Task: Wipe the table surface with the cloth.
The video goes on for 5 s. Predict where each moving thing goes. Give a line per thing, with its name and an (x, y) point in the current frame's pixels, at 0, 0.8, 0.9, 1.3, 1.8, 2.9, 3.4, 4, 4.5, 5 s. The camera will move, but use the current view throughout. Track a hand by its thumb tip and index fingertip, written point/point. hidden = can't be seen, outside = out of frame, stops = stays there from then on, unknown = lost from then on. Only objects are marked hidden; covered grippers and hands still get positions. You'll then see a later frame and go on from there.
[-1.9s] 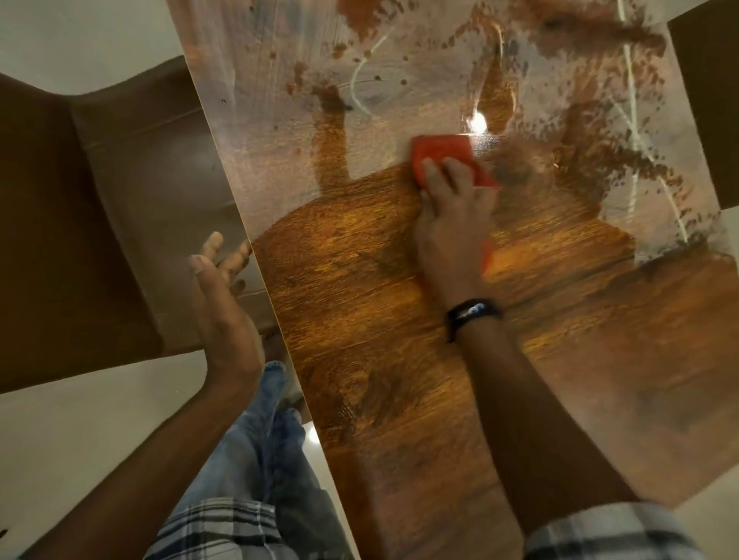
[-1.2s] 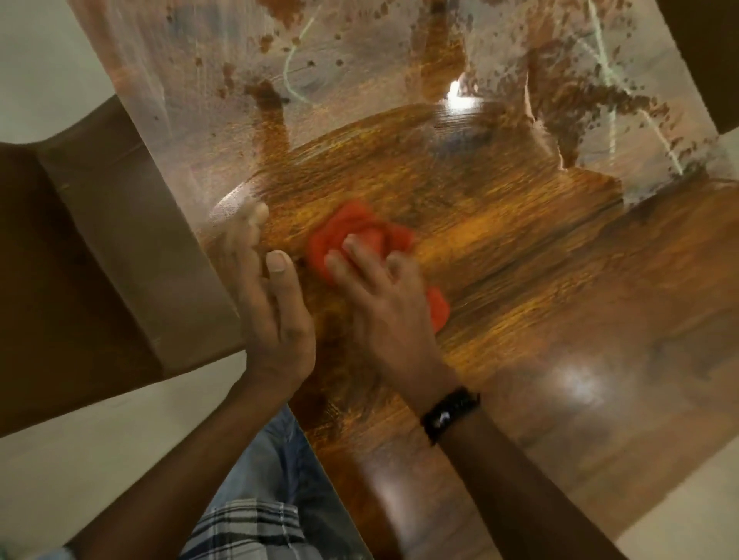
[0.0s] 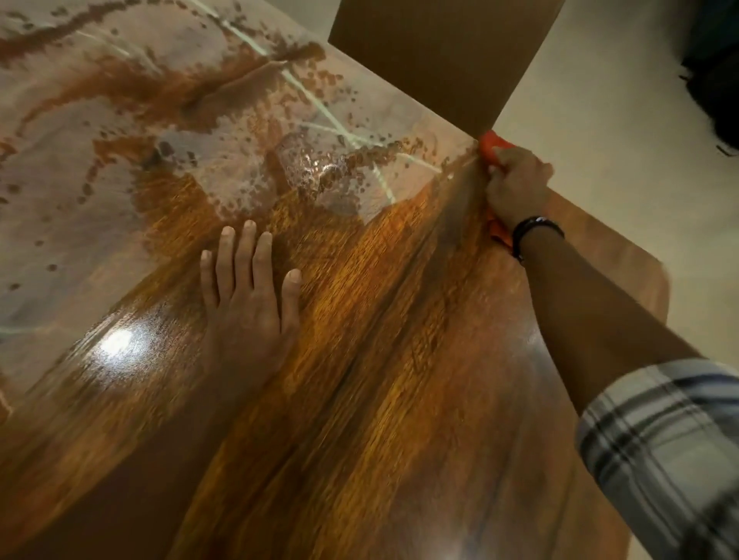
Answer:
red cloth: (497, 167) (392, 179) (332, 227) (448, 145) (458, 162) (456, 434) outside outside outside (9, 389)
left hand: (289, 273)/(260, 236) (280, 270)/(252, 233) (279, 270)/(249, 229) (281, 272)/(253, 234) (281, 269)/(250, 230) (312, 491)/(303, 430) outside outside outside outside
right hand: (497, 167)/(491, 153) (379, 193)/(368, 171) (331, 256)/(303, 232) (437, 146)/(430, 128) (454, 166)/(445, 147) (460, 473)/(430, 436) outside outside outside (21, 442)/outside

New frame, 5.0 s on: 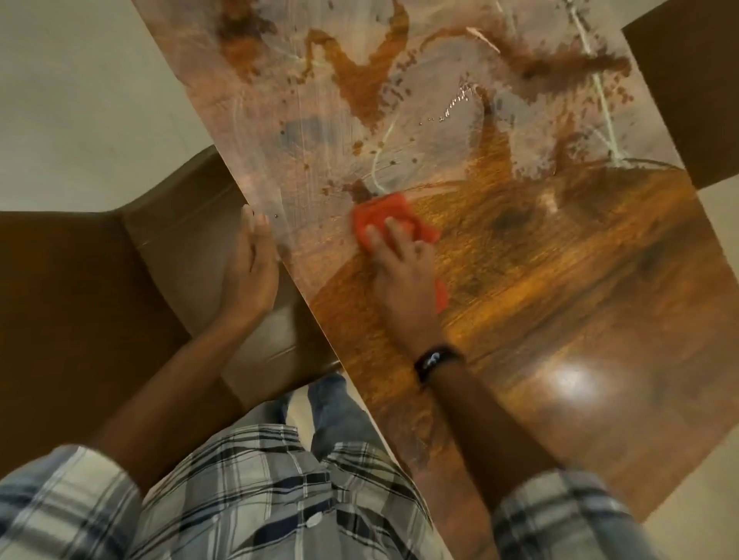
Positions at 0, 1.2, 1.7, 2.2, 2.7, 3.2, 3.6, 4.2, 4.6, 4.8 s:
red cloth: (393, 231) (481, 146) (408, 163) (354, 321) (432, 253) (649, 120) (507, 128) (473, 133) (649, 105) (691, 188)
left hand: (261, 213)/(277, 209) (234, 225)/(249, 211) (238, 233)/(237, 217) (268, 248)/(249, 223) (422, 182)/(406, 153) (442, 145)/(414, 116) stops
right hand: (382, 264)/(370, 228) (470, 155)/(468, 131) (408, 184)/(394, 157) (364, 361)/(335, 331) (428, 284)/(409, 267) (634, 122)/(635, 111) (516, 157)/(494, 134) (473, 166)/(449, 145) (639, 108)/(640, 89) (684, 188)/(694, 178)

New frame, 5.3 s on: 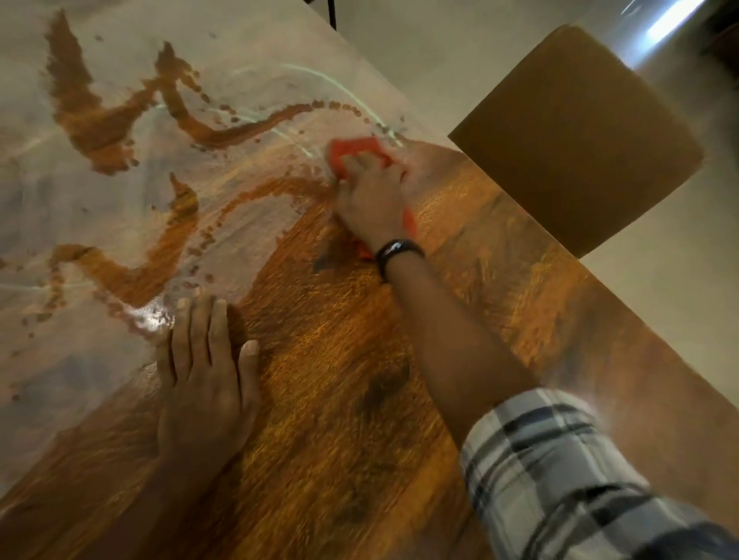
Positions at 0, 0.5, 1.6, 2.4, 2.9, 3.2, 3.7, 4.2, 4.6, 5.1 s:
red cloth: (365, 171) (469, 229) (298, 314) (29, 487) (132, 287) outside (62, 284) (189, 215) outside outside
left hand: (247, 343)/(214, 304) (248, 341)/(205, 299) (229, 349)/(184, 298) outside outside outside outside outside outside outside
right hand: (348, 184)/(346, 162) (455, 232)/(457, 213) (298, 351)/(280, 318) (55, 536)/outside (124, 317)/(108, 281) (21, 513)/outside (54, 317)/(36, 280) (172, 229)/(177, 201) outside outside

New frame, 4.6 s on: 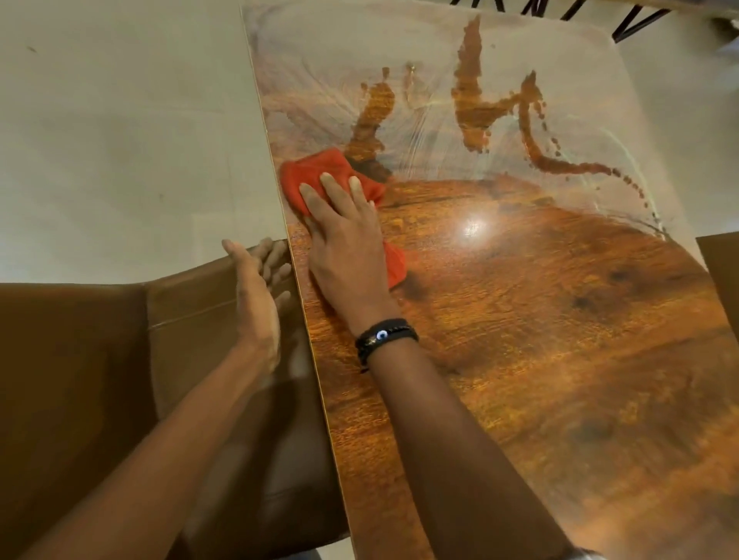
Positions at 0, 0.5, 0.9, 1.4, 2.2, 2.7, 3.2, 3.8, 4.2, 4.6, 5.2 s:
red cloth: (333, 196) (311, 236) (513, 181) (305, 165) (422, 231) (648, 226) (641, 180) (641, 175) (678, 233) (589, 165) (592, 187)
left hand: (228, 245)/(271, 237) (199, 229)/(259, 219) (271, 149)/(267, 145) (241, 151)/(256, 150) (387, 182)/(348, 151) (535, 225)/(511, 186) (528, 225)/(503, 188) (527, 227)/(504, 190) (531, 229)/(505, 193) (533, 226)/(507, 186) (335, 129)/(278, 126)
right hand: (319, 225)/(311, 187) (303, 268)/(286, 229) (503, 188)/(502, 166) (301, 195)/(282, 164) (410, 273)/(395, 240) (638, 230)/(641, 213) (635, 184)/(631, 166) (624, 173)/(620, 162) (669, 231)/(670, 217) (568, 171)/(572, 149) (572, 186)/(581, 169)

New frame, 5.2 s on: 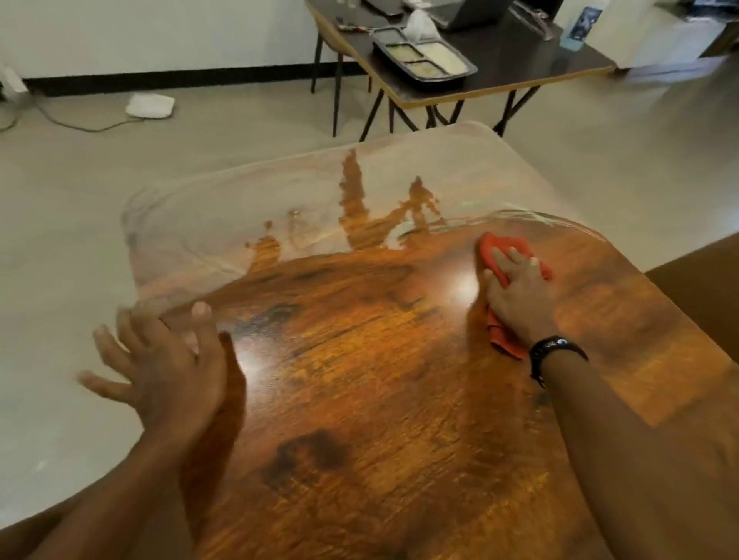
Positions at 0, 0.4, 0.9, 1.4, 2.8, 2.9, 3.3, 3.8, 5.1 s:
red cloth: (508, 266) (216, 302) (337, 227) (334, 201) (281, 167) (212, 178) (149, 295) (147, 226) (392, 178)
left hand: (196, 310)/(153, 315) (129, 313)/(120, 304) (110, 325)/(116, 308) (109, 326)/(113, 312) (108, 320)/(116, 302) (111, 323)/(121, 305) (103, 332)/(114, 314) (130, 319)/(131, 315) (335, 192)/(312, 170)
right hand: (487, 271)/(492, 250) (228, 331)/(193, 306) (319, 240)/(318, 214) (320, 208)/(322, 186) (267, 174)/(270, 151) (198, 187)/(192, 164) (161, 334)/(132, 305) (147, 247)/(133, 222) (405, 194)/(386, 175)

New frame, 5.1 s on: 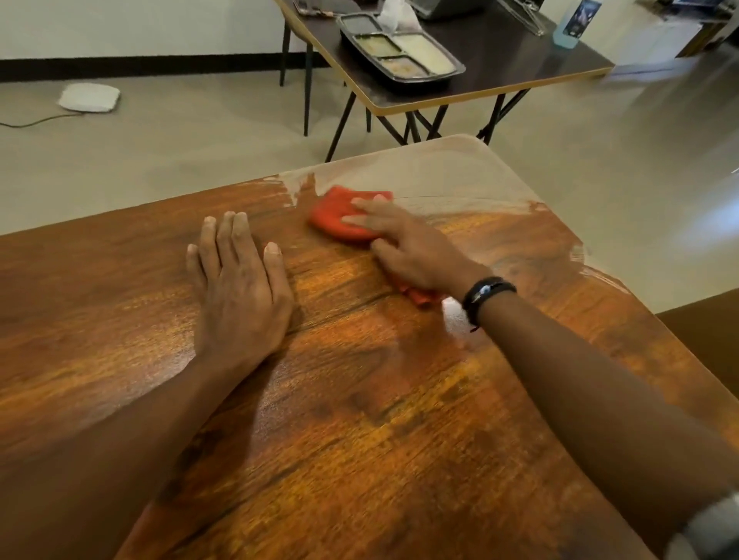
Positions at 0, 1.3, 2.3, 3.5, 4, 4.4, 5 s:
red cloth: (356, 219) (280, 202) (491, 171) (625, 301) (328, 370) outside outside
left hand: (270, 249)/(239, 214) (274, 259)/(243, 217) (286, 262)/(268, 224) (296, 255)/(283, 229) (244, 311)/(260, 291) outside unknown
right hand: (373, 241)/(347, 215) (280, 222)/(265, 199) (479, 156)/(489, 148) (622, 287)/(631, 278) (291, 425)/(294, 372) outside unknown

